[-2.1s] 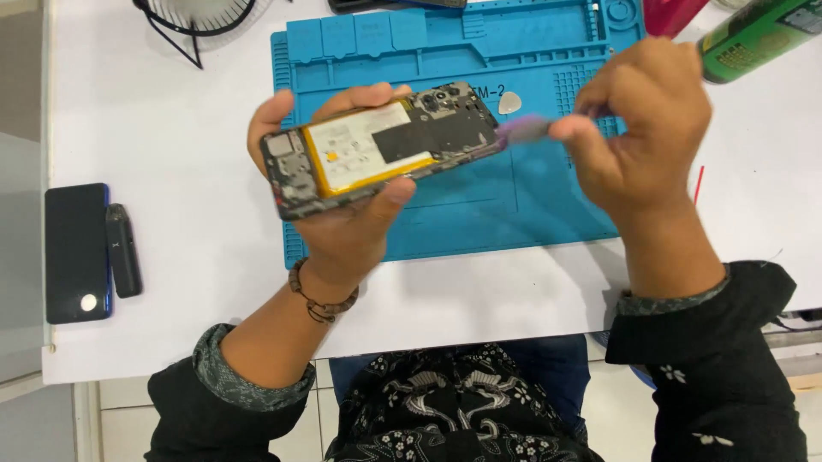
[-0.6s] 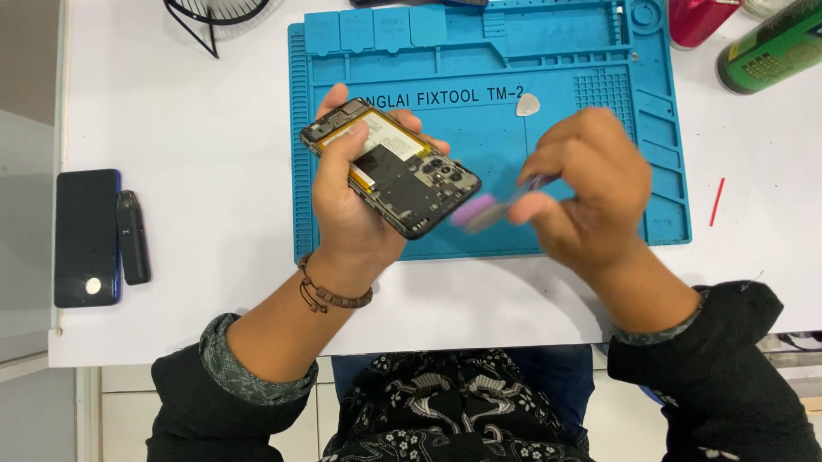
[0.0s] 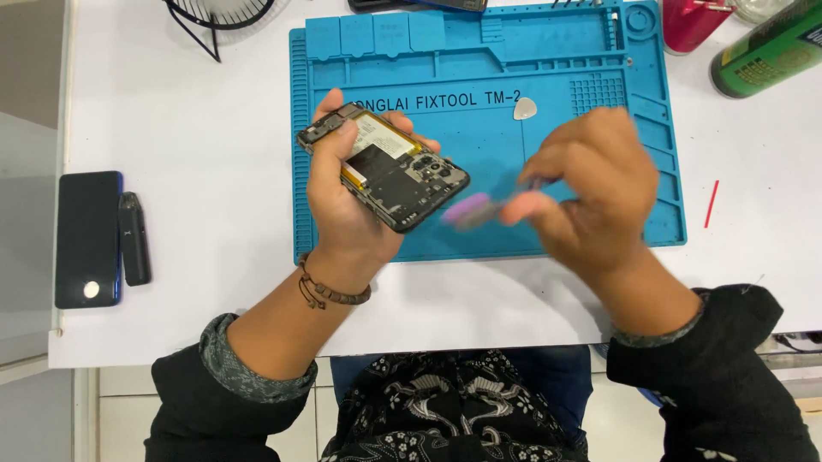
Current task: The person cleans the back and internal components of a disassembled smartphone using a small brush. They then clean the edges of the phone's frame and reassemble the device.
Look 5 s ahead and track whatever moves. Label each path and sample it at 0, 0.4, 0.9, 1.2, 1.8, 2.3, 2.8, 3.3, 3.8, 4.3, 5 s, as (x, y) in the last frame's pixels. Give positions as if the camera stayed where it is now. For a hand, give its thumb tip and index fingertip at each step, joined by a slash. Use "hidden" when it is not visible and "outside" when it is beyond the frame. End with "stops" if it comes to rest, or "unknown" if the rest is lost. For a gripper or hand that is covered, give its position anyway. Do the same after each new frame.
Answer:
smartphone with exposed battery: (384, 166) (399, 181) (392, 176) (400, 180) (395, 175) (415, 180) (466, 235) (452, 246) (451, 239) (461, 230) (456, 213)
clear toothbrush with purple bristles: (527, 189) (504, 203) (535, 175) (533, 185) (531, 192) (600, 132) (577, 204) (524, 139) (521, 149) stops
left hand: (352, 127)/(342, 99) (363, 138)/(356, 107) (359, 135)/(363, 106) (366, 134)/(375, 108) (363, 129)/(376, 95) (445, 187)/(447, 102) (496, 227)/(527, 181) (480, 224)/(504, 187) (494, 248)/(500, 189) (498, 232)/(498, 190) (494, 224)/(499, 194)
right hand: (503, 214)/(532, 182) (485, 228)/(512, 192) (517, 201)/(535, 174) (519, 211)/(530, 186) (522, 211)/(534, 185) (632, 122)/(575, 155) (601, 186)/(574, 203) (509, 133)/(531, 131) (528, 191)/(577, 158) (516, 235)/(575, 213) (511, 239)/(591, 228)

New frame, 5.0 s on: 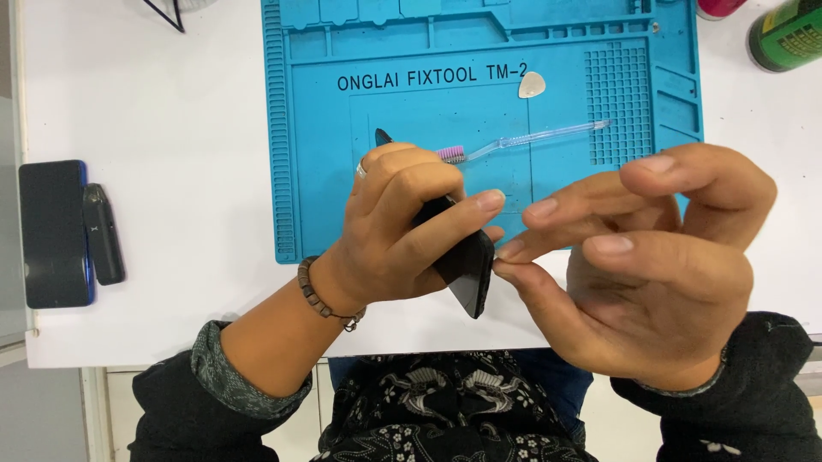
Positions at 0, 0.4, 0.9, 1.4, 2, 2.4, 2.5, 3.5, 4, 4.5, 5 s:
smartphone with exposed battery: (443, 221) (430, 213) (429, 210) (431, 207) (430, 211) (428, 209) (429, 208) (436, 213) (427, 206) stops
left hand: (488, 233)/(494, 200) (485, 217)/(496, 193) (476, 213)/(495, 182) (473, 208)/(494, 181) (479, 215)/(492, 187) (450, 199)/(498, 184) (446, 195)/(500, 183) (465, 217)/(505, 188) (479, 208)/(488, 176) (469, 204)/(494, 180) (447, 194)/(499, 179)
right hand: (507, 252)/(604, 254) (526, 228)/(595, 264) (534, 224)/(608, 246) (509, 231)/(602, 185) (513, 228)/(623, 219) (525, 219)/(620, 192) (527, 219)/(620, 187) (526, 235)/(602, 230) (520, 241)/(615, 213) (520, 236)/(623, 190) (526, 224)/(628, 184)

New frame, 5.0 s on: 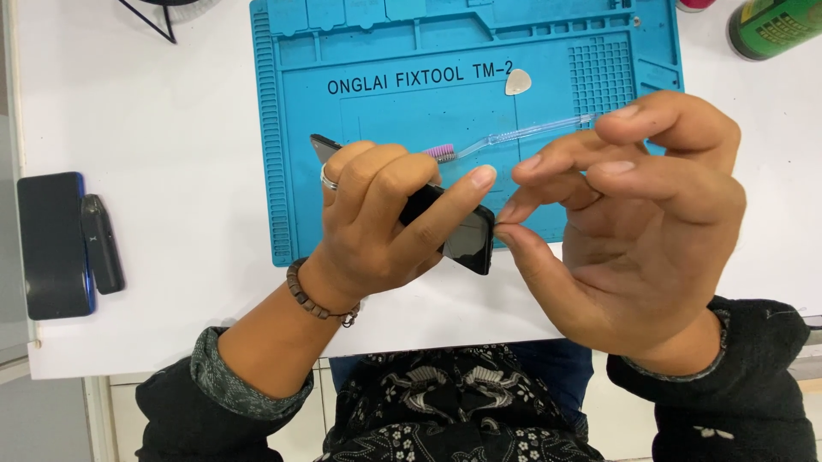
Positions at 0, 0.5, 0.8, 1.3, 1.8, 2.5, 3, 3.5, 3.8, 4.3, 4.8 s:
smartphone with exposed battery: (414, 205) (429, 209) (433, 212) (445, 230) (444, 238) (445, 239) (441, 238) (438, 237) (413, 223) (401, 207) (383, 185)
thin black adhesive strip: hidden hidden hidden hidden hidden (484, 265) (482, 271) (482, 278) (499, 260) (491, 198) (474, 177)
left hand: (435, 192)/(484, 175) (476, 206)/(486, 180) (475, 207)/(487, 185) (474, 214)/(485, 190) (480, 228)/(482, 193) (487, 236)/(475, 193) (486, 236)/(472, 189) (484, 228)/(462, 179) (463, 210)/(427, 144) (450, 201)/(421, 129) (436, 190)/(409, 111)
right hand: (512, 218)/(603, 174) (509, 224)/(581, 200) (509, 232)/(577, 212) (508, 245)/(565, 249) (511, 252)/(569, 283) (506, 262)/(559, 301) (505, 269)/(559, 308) (504, 277)/(558, 310) (516, 252)/(582, 227) (503, 196)/(550, 145) (508, 175)/(546, 128)

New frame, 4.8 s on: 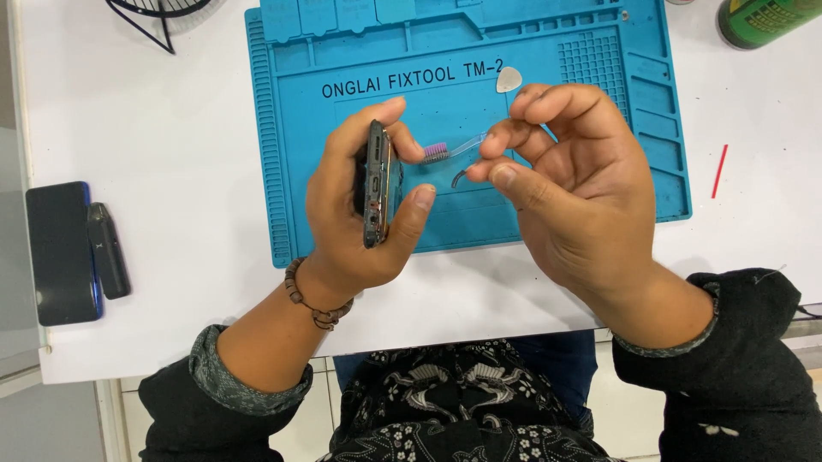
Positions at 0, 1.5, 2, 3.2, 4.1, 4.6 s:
smartphone with exposed battery: (375, 184) (424, 245) (424, 247) (432, 248) (420, 234) (423, 235)
clear toothbrush with purple bristles: (484, 136) (484, 136) (484, 136) (556, 225) (565, 166) (573, 163)
left hand: (426, 186)/(397, 110) (466, 236)/(453, 182) (476, 273)/(461, 181) (478, 275)/(492, 202) (463, 257)/(472, 191) (463, 258)/(477, 195)
right hand: (497, 170)/(531, 123) (742, 367)/(739, 351) (521, 170)/(516, 124) (554, 207)/(587, 218) (555, 174)/(592, 194) (563, 170)/(597, 200)

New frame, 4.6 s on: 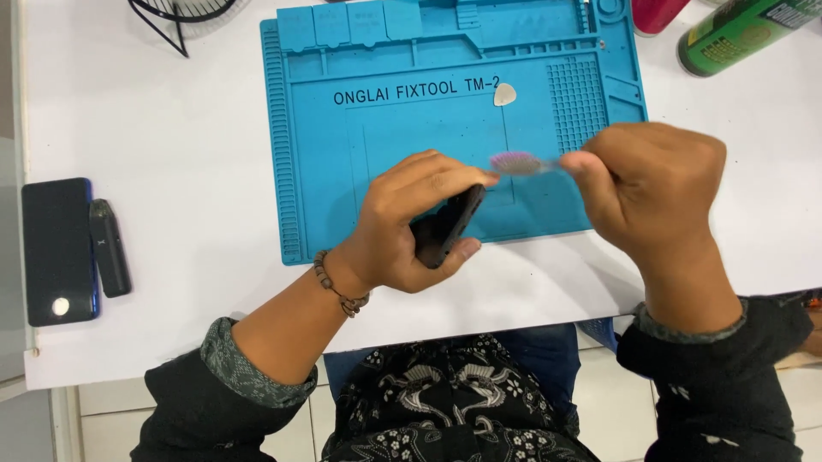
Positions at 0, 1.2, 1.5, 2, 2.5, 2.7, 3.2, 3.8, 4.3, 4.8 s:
smartphone with exposed battery: (442, 225) (448, 259) (443, 249) (436, 237) (439, 245) (443, 250) (447, 251) (461, 239) (454, 231) (443, 231)
clear toothbrush with purple bristles: (569, 163) (575, 240) (552, 214) (543, 195) (556, 193) (548, 205) (535, 221) (550, 222) (526, 205) (521, 214)
left hand: (478, 244)/(490, 189) (481, 273)/(501, 214) (479, 265)/(499, 203) (474, 252)/(491, 194) (475, 257)/(492, 199) (478, 263)/(494, 202) (479, 260)/(496, 203) (474, 231)/(491, 179) (482, 227)/(492, 178) (470, 238)/(487, 187)
right hand: (561, 168)/(587, 197) (600, 244)/(578, 253) (562, 225)/(569, 232) (551, 211)/(552, 225) (583, 184)/(561, 206) (577, 200)/(553, 216) (572, 223)/(547, 233) (592, 214)/(570, 236) (549, 215)/(556, 225) (544, 204)/(551, 225)

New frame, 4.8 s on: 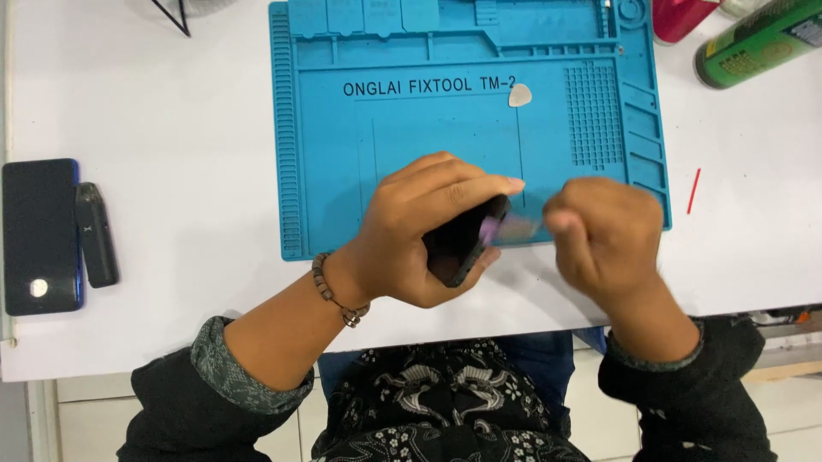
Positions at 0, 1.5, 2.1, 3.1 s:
smartphone with exposed battery: (459, 235) (485, 153) (450, 111) (459, 173)
clear toothbrush with purple bristles: (554, 225) (704, 168) stops
left hand: (489, 245)/(512, 193) (485, 185)/(478, 130) (401, 106)/(407, 82) (373, 97)/(362, 59)
right hand: (567, 214)/(567, 234) (482, 122)/(508, 29) (468, 176)/(489, 63) (539, 126)/(545, 79)

